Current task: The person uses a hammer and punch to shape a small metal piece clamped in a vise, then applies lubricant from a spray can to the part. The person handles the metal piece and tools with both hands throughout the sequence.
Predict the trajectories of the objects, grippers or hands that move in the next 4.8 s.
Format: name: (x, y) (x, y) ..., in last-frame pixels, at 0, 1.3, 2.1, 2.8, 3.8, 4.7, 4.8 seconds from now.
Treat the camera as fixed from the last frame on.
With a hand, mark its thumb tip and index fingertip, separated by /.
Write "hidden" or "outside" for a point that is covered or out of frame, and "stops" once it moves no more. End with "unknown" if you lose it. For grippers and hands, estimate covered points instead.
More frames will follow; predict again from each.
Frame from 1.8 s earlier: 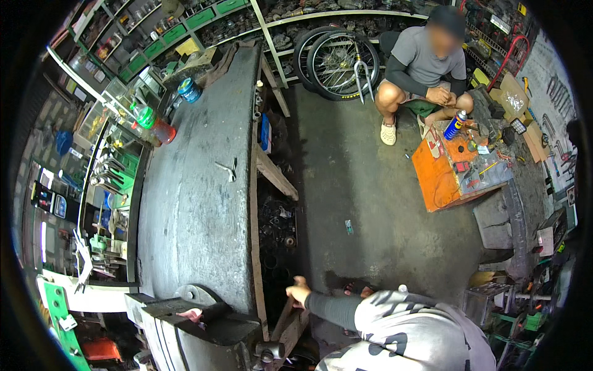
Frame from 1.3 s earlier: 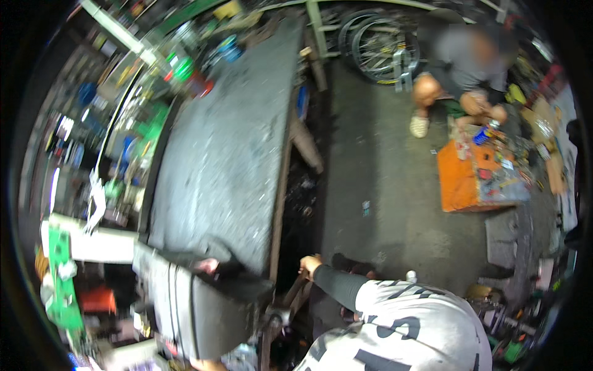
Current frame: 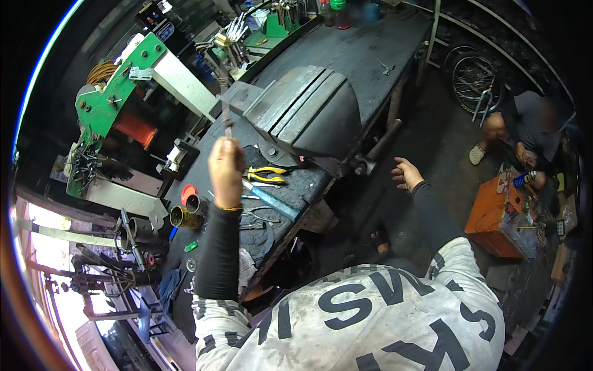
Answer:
metal linkage rod with brass hinged end: (227, 125) (518, 263) (550, 205) (558, 202) (568, 164) (575, 177) (572, 185)
left hand: (229, 141)/(238, 152) (514, 254)/(509, 247) (549, 192)/(546, 191) (555, 196)/(551, 201) (566, 166)/(562, 168) (577, 167)/(575, 170) (571, 174)/(568, 176)
right hand: (397, 167)/(394, 164) (519, 281)/(516, 284) (553, 216)/(550, 220) (564, 210)/(562, 212) (570, 170)/(570, 169) (573, 190)/(570, 193) (575, 193)/(574, 197)

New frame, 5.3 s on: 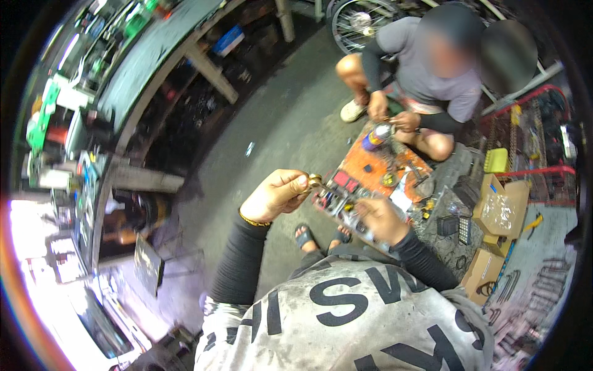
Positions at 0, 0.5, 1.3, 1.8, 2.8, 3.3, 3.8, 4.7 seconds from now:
metal linkage rod with brass hinged end: (332, 193) (312, 256) (323, 300) (332, 279) (350, 296) (321, 299) (320, 303) (318, 304)
blue and yellow lubricant spray can: (376, 138) (376, 138) (376, 138) (373, 134) (367, 260) (343, 290) (335, 288) (340, 290)
left hand: (311, 177)/(307, 193) (292, 262)/(293, 270) (335, 300)/(339, 299) (342, 288)/(336, 279) (351, 300)/(350, 291) (324, 308)/(320, 302) (323, 310)/(320, 303) (320, 311)/(317, 305)
right hand: (354, 207)/(358, 214) (331, 256)/(337, 254) (372, 279)/(361, 270) (371, 139)/(385, 113) (374, 271)/(369, 229) (350, 292)/(333, 305) (342, 292)/(324, 299) (345, 294)/(329, 299)

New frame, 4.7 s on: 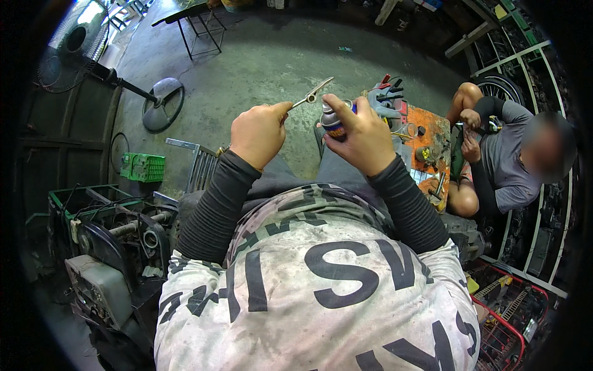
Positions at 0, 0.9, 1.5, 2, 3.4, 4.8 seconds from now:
metal linkage rod with brass hinged end: (293, 106) (272, 114) (271, 114) (268, 109) (300, 90) (297, 126)
blue and yellow lubricant spray can: (336, 121) (328, 122) (322, 117) (373, 133) (445, 122) (453, 127)
left hand: (280, 117)/(288, 107) (275, 119)/(276, 117) (276, 115)/(279, 108) (270, 114)/(273, 108) (295, 101)/(300, 100) (283, 134)/(301, 117)
right hand: (332, 133)/(328, 96) (327, 138)/(321, 99) (320, 132)/(315, 95) (362, 129)/(389, 90) (453, 109)/(463, 106) (355, 114)/(360, 103)

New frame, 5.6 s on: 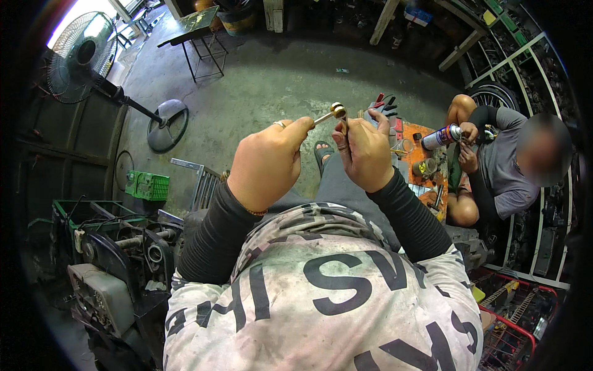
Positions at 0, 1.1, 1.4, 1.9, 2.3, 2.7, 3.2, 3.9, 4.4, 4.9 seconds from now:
metal linkage rod with brass hinged end: (310, 124) (314, 148) (313, 147) (315, 149) (315, 147) (311, 147) (310, 141) (312, 142) (317, 161) (320, 161)
left hand: (288, 144)/(305, 122) (291, 168)/(307, 143) (291, 169)/(308, 143) (285, 167)/(306, 146) (291, 167)/(308, 145) (289, 165)/(304, 143) (288, 156)/(300, 139) (297, 158)/(306, 141) (300, 173)/(311, 164) (313, 172)/(323, 171)
right hand: (343, 129)/(344, 121) (368, 158)/(384, 113) (357, 175)/(372, 132) (390, 145)/(410, 116) (350, 167)/(346, 130) (352, 173)/(346, 138) (334, 172)/(346, 123) (321, 177)/(318, 170) (357, 173)/(349, 118) (323, 190)/(333, 133)

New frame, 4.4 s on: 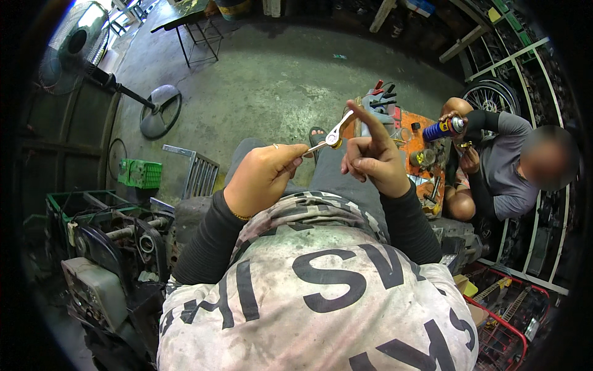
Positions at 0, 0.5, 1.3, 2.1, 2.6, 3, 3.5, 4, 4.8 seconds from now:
left hand: (294, 162)/(306, 152) (308, 161)/(319, 160) (303, 163)/(314, 156) (305, 167)/(315, 165) (304, 164)/(314, 160) (305, 166)/(314, 165) (305, 168)/(316, 164) (303, 164)/(313, 160) (302, 161)/(311, 156)
right hand: (355, 163)/(348, 104) (319, 179)/(331, 120) (314, 210)/(293, 155) (360, 163)/(331, 123) (326, 224)/(297, 178) (358, 164)/(386, 101) (400, 173)/(369, 138) (348, 199)/(334, 156) (409, 191)/(396, 192)

